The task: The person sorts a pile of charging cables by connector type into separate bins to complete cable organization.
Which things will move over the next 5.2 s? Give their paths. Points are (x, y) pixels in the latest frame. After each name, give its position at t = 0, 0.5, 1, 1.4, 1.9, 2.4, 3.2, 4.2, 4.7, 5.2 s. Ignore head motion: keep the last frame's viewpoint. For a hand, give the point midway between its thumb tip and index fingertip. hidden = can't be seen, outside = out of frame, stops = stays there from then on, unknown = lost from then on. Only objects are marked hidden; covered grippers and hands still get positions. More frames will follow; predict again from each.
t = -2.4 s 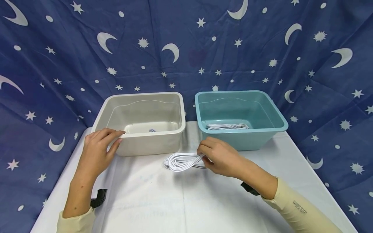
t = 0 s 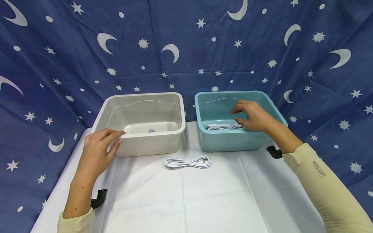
right hand: (233, 117) (229, 122) (224, 128) (218, 138) (206, 154) (195, 160) (188, 162) (187, 163) (189, 164) (192, 161)

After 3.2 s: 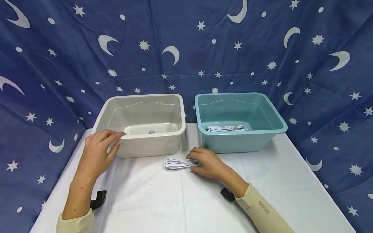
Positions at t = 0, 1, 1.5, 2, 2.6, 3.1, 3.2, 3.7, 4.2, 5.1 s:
coiled white charging cable: (186, 164) (185, 164) (186, 165) (187, 162) (188, 159) (194, 150) (197, 145) (210, 127) (220, 118) (224, 128)
right hand: (188, 164) (187, 164) (189, 165) (192, 162) (197, 159) (204, 149) (207, 145) (221, 128) (228, 118) (232, 119)

